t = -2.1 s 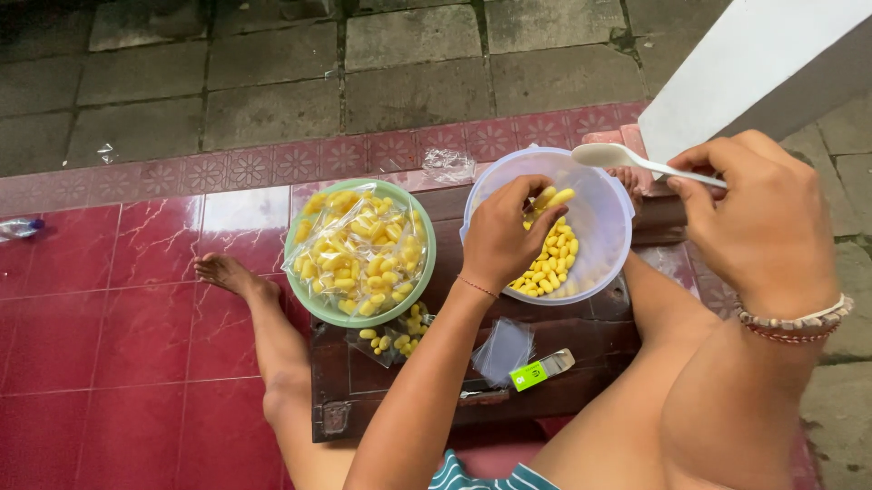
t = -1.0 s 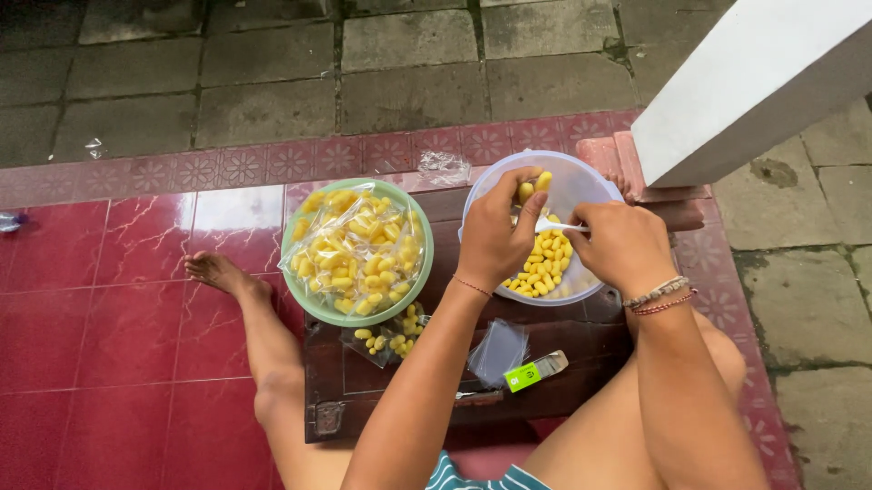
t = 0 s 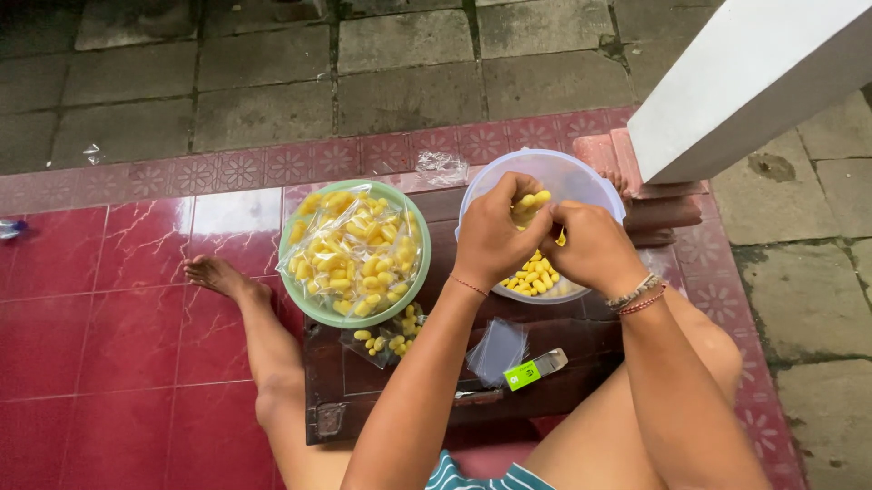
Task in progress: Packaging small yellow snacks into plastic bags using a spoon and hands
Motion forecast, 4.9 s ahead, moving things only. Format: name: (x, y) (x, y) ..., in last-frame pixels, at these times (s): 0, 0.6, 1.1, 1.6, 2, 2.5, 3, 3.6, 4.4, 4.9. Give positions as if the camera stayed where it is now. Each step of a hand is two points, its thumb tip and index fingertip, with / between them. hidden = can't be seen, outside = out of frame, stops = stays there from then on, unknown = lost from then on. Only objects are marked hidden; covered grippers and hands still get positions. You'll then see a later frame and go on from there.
white plastic spoon: hidden hidden hidden (555, 239) (556, 234) (528, 231) stops
small clear plastic bag: (530, 206) (529, 210) (521, 214) (512, 213) (518, 208) (518, 203) (507, 261) (369, 383) (359, 360) (358, 354)
left hand: (552, 210)/(535, 194) (550, 211)/(537, 200) (548, 210)/(542, 193) (537, 200)/(527, 186) (554, 209)/(531, 165) (521, 178)/(520, 162) (508, 250)/(499, 238) (366, 375)/(366, 369) (348, 353)/(333, 337) (371, 372)/(366, 363)
right hand: (542, 226)/(553, 238) (532, 232)/(543, 238) (533, 244)/(536, 242) (523, 247)/(525, 247) (535, 242)/(531, 240) (532, 243)/(533, 238) (532, 247)/(534, 248) (530, 245)/(537, 252) (531, 248)/(541, 254) (531, 249)/(545, 256)

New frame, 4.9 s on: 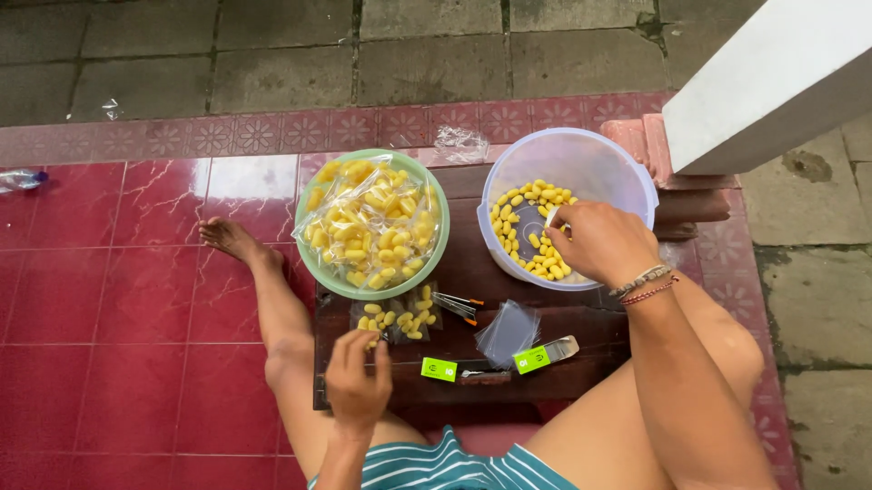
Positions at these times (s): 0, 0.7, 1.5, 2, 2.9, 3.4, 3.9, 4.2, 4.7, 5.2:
white plastic spoon: (553, 218) (552, 222) (550, 233) (553, 248) (551, 238) (547, 240) (545, 249) (544, 252) (553, 232) (551, 251)
small clear plastic bag: hidden (516, 328) (510, 325) (480, 295) (542, 162) (550, 164) (560, 158) (561, 159) (559, 167) (555, 163)
left hand: (381, 343)/(376, 334) (498, 341)/(511, 329) (487, 324)/(498, 300) (456, 294)/(469, 273) (558, 163)/(533, 162) (539, 157)/(557, 151) (544, 163)/(553, 153) (552, 166)/(547, 154) (554, 163)/(555, 156) (547, 163)/(550, 157)
right hand: (553, 230)/(566, 239) (550, 232)/(563, 238) (573, 241)/(557, 253) (586, 248)/(557, 242) (576, 240)/(578, 235) (573, 236)/(568, 233) (565, 243)/(564, 244) (563, 240)/(563, 245) (578, 233)/(577, 230) (569, 247)/(575, 242)

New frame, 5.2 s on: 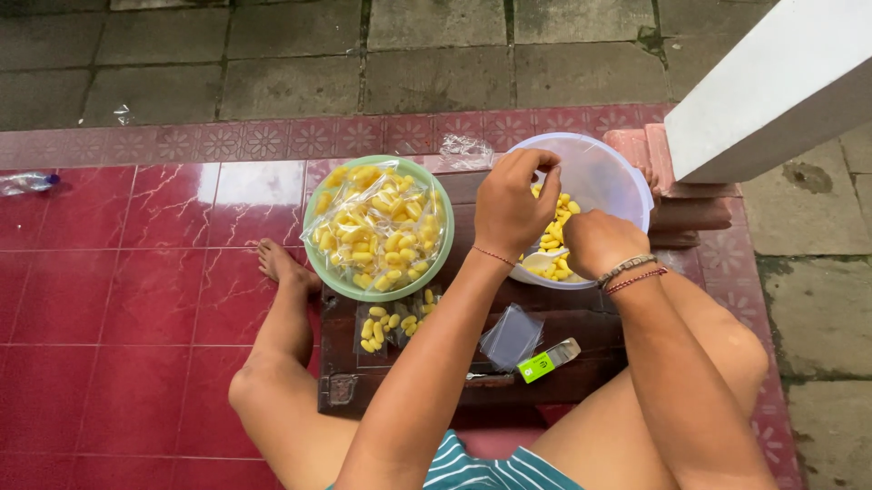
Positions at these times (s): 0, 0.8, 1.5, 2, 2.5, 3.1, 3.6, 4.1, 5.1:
white plastic spoon: (556, 256) (552, 251) (551, 254) (554, 257) (549, 253) (545, 235) (558, 232) (546, 258) (544, 248)
right hand: (574, 253)/(579, 247) (568, 255)/(576, 248) (567, 256)/(577, 250) (576, 253)/(582, 248) (564, 249)/(567, 248) (563, 231)/(559, 232) (587, 230)/(578, 231) (563, 246)/(554, 246) (560, 241)/(553, 241)

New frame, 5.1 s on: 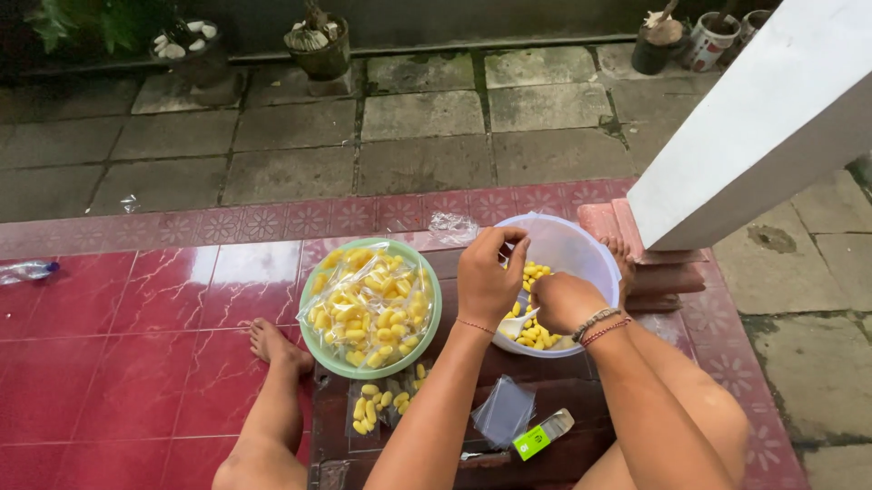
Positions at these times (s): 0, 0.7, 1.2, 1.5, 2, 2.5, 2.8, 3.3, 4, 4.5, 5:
white plastic spoon: (529, 316) (585, 287) (634, 244) (617, 244) (597, 243) (598, 245) (602, 240) (629, 232) (537, 293) (538, 311) (538, 314)
small clear plastic bag: (531, 234) (542, 242) (553, 246) (556, 250) (555, 246) (558, 243) (556, 240) (548, 234) (542, 228) stops
left hand: (526, 240)/(526, 236) (530, 244)/(528, 242) (536, 254)/(538, 251) (542, 258)/(540, 252) (544, 257)/(539, 253) (544, 254)/(538, 252) (540, 252)/(536, 249) (534, 246)/(534, 244) stops
right hand: (543, 308)/(537, 309) (615, 282)/(604, 286) (679, 249)/(661, 252) (662, 246)/(643, 245) (631, 251)/(619, 246) (624, 256)/(615, 249) (634, 258)/(621, 247) (660, 248)/(647, 239) (552, 290)/(549, 289) (556, 301)/(551, 304) (561, 301)/(555, 304)

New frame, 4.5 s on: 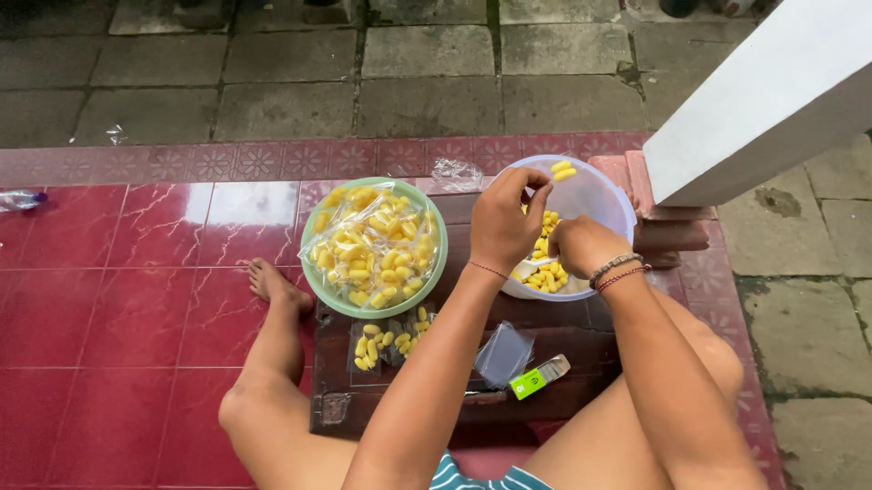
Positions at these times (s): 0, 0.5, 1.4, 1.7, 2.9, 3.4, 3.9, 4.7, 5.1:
white plastic spoon: (544, 261) (543, 264) (538, 254) (564, 245) (628, 182) (615, 184) (666, 167) (541, 273) (541, 272)
right hand: (563, 252)/(557, 255) (568, 252)/(561, 255) (557, 245)/(552, 245) (591, 234)/(583, 236) (679, 191)/(659, 182) (643, 200)/(638, 193) (700, 192)/(688, 174) (557, 258)/(551, 266) (559, 262)/(552, 265)

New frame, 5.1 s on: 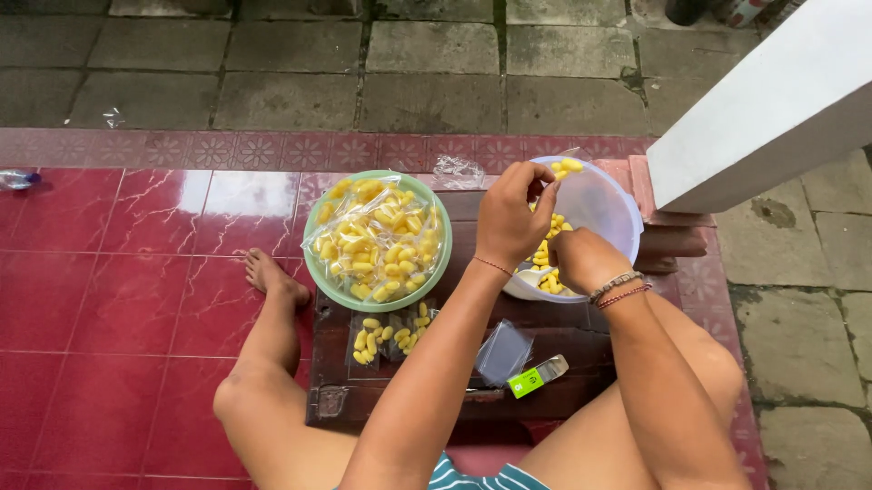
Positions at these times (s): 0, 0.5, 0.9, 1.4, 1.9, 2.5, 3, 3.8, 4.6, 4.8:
white plastic spoon: (544, 274) (541, 269) (539, 263) (546, 254) (590, 237) (656, 189) (652, 189) (628, 187) (638, 178) (631, 180)
small clear plastic bag: (563, 169) (563, 169) (563, 170) (564, 172) (562, 173) (568, 189) (570, 195) (567, 196) (561, 193) (558, 194)
left hand: (554, 184)/(551, 184) (553, 182)/(550, 184) (555, 184)/(550, 185) (555, 185)/(550, 185) (553, 186)/(549, 188) (552, 198)/(548, 200) (559, 204)/(553, 204) (575, 210)/(565, 198) (574, 206)/(574, 176) (575, 206)/(576, 172)
right hand: (562, 264)/(554, 267) (560, 265)/(551, 264) (554, 255)/(554, 256) (567, 242)/(568, 245) (623, 222)/(615, 232) (706, 190)/(688, 195) (699, 197)/(685, 199) (663, 199)/(653, 195) (690, 196)/(667, 189) (677, 197)/(657, 193)

